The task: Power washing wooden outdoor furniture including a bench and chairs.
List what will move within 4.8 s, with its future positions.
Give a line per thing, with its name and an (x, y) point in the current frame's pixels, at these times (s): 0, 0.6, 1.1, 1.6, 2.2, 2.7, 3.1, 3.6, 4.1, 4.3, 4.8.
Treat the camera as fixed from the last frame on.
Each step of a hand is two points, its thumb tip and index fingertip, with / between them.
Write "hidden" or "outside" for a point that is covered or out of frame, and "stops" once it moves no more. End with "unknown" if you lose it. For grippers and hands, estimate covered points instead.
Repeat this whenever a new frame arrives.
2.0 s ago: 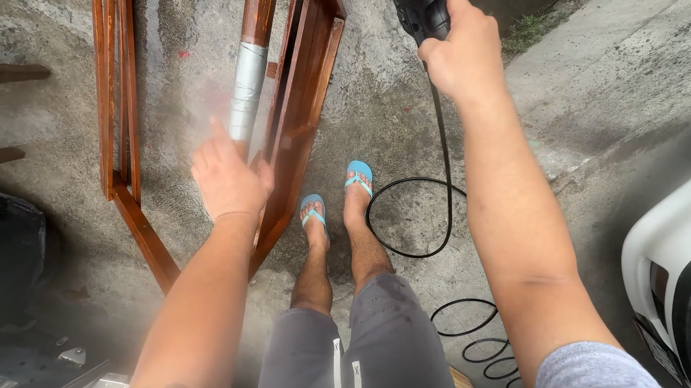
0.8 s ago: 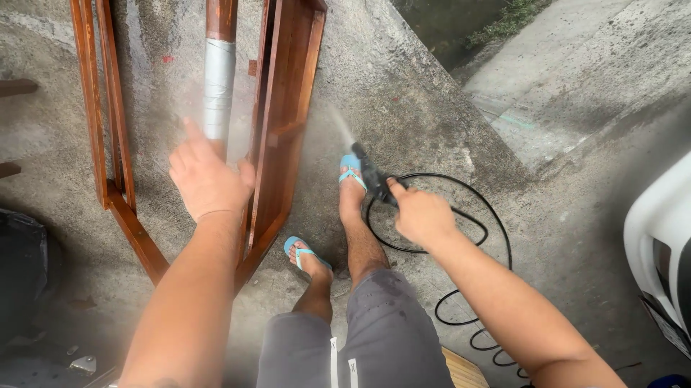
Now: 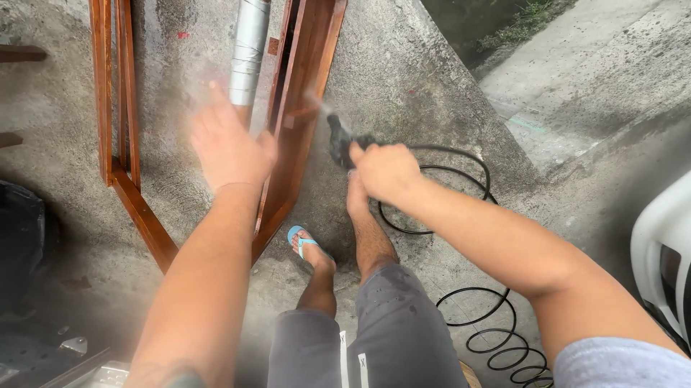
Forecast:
black pressure washer spray gun: (345, 144) (451, 106) (372, 207) outside outside (42, 289) (17, 265) outside (34, 180) (66, 157) (98, 80)
left hand: (264, 134)/(205, 83) (269, 134)/(207, 87) (206, 238)/(171, 212) (154, 331)/(150, 313) (146, 307)/(151, 290) (82, 253)/(97, 253) (46, 226)/(68, 232) outside/(43, 187) (36, 223)/(48, 189) (62, 190)/(80, 169) (97, 91)/(110, 90)
right hand: (365, 172)/(358, 145) (473, 132)/(477, 114) (398, 302)/(434, 271) outside outside (47, 331)/(57, 314) (18, 304)/(31, 290) outside (12, 243)/(71, 214) (33, 229)/(93, 173) (191, 180)/(231, 162)

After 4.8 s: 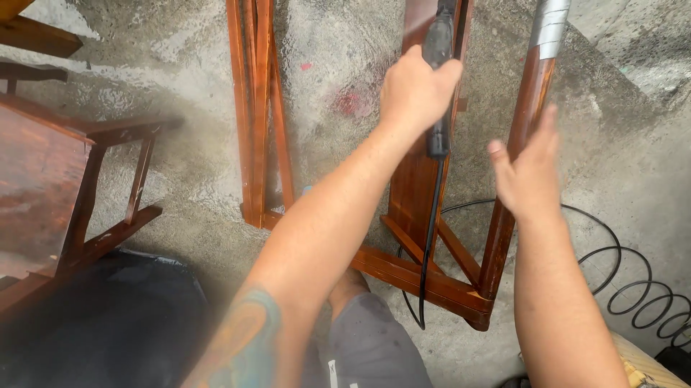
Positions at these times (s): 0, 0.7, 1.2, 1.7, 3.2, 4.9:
black pressure washer spray gun: (438, 59) (438, 29) (439, 9) (378, 106) (357, 168) (378, 237)
left hand: (452, 66)/(434, 71) (450, 27)/(433, 34) (452, 5)/(435, 11) (377, 98)/(377, 102) (353, 167)/(353, 165) (372, 225)/(372, 225)
right hand: (492, 146)/(556, 108) (464, 150)/(552, 107) (462, 151)/(547, 108) (464, 150)/(551, 103) (467, 147)/(527, 125) unknown

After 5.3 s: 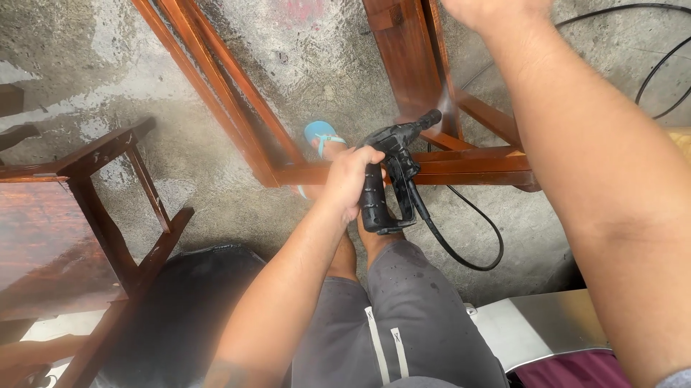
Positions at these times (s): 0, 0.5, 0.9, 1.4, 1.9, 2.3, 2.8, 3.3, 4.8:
black pressure washer spray gun: (391, 164) (371, 165) (352, 157) (330, 113) (299, 36) (307, 10) (331, 73) (314, 127) (327, 285)
left hand: (377, 152)/(379, 155) (360, 151)/(359, 150) (346, 145)/(347, 147) (354, 118)/(329, 121) (336, 47)/(294, 45) (343, 15)/(296, 17) (359, 82)/(321, 79) (349, 131)/(312, 138) (355, 293)/(326, 283)

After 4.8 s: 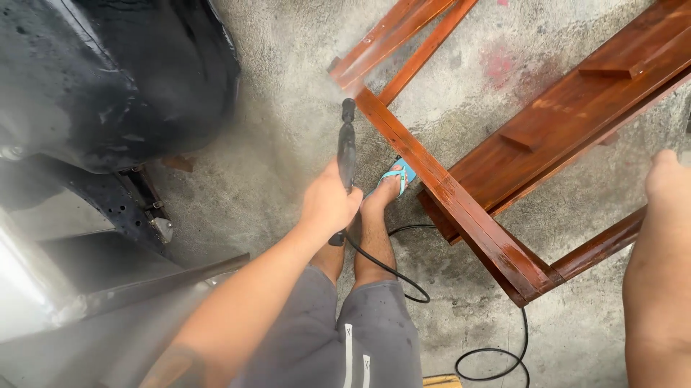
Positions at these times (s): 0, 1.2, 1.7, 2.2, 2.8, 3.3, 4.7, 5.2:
black pressure washer spray gun: (347, 156) outside outside outside outside outside (479, 154) (458, 114)
left hand: (355, 190)/(343, 154) (560, 3)/outside outside outside outside outside (403, 51)/(389, 19) (402, 56)/(385, 26)
right hand: (663, 153)/(665, 168) (496, 87)/(537, 39) outside outside outside outside (475, 220)/(478, 185) (454, 173)/(462, 134)

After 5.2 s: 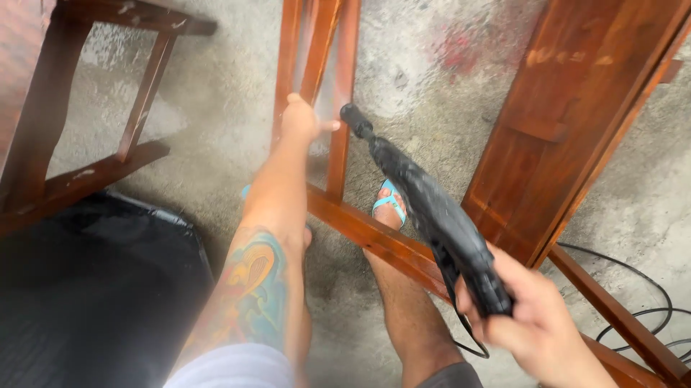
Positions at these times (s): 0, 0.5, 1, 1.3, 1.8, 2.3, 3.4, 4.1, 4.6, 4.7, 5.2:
black pressure washer spray gun: (441, 219) (357, 138) (289, 66) (290, 59) (286, 51) (256, 119) outside (523, 71) (503, 294) (494, 286) (502, 325)
left hand: (335, 127)/(297, 107) (302, 138)/(275, 116) (291, 167)/(274, 153) (279, 183)/(267, 172) (282, 190)/(271, 179) (294, 205)/(283, 194) (305, 158)/(300, 149) (314, 184)/(310, 174) (332, 156)/(331, 146) (334, 153)/(330, 143) (318, 168)/(319, 165)
right hand: (483, 331)/(461, 248) (396, 240)/(377, 196) (325, 133)/(306, 93) (323, 117)/(304, 81) (314, 98)/(297, 64) (283, 147)/(273, 133) outside (637, 182)/(588, 130) outside/(532, 348) outside/(523, 334) outside/(535, 365)

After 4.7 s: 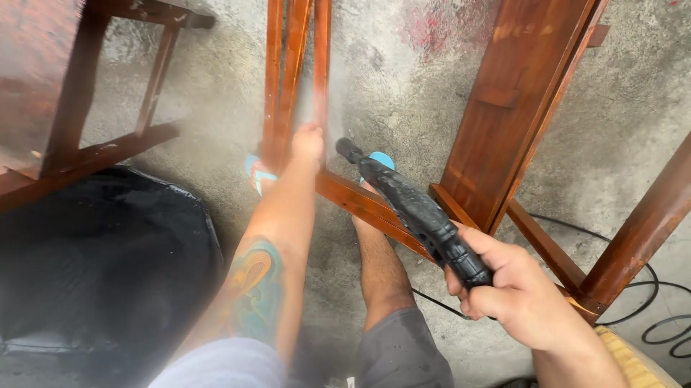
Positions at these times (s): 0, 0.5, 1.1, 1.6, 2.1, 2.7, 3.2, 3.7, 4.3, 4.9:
black pressure washer spray gun: (416, 210) (418, 237) (483, 280) (439, 337) (552, 287) (501, 170) outside outside outside outside
left hand: (321, 130)/(319, 122) (308, 145)/(310, 143) (324, 186)/(324, 181) (327, 202)/(329, 198) (323, 200)/(326, 194) (307, 195)/(309, 187) (527, 228)/(522, 202) (638, 178)/(607, 168) outside (539, 222)/(526, 214)
right hand: (475, 304)/(438, 246) (498, 341)/(442, 265) outside/(505, 305) outside/(462, 353) outside/(568, 294) (515, 295)/(507, 221) outside outside outside outside

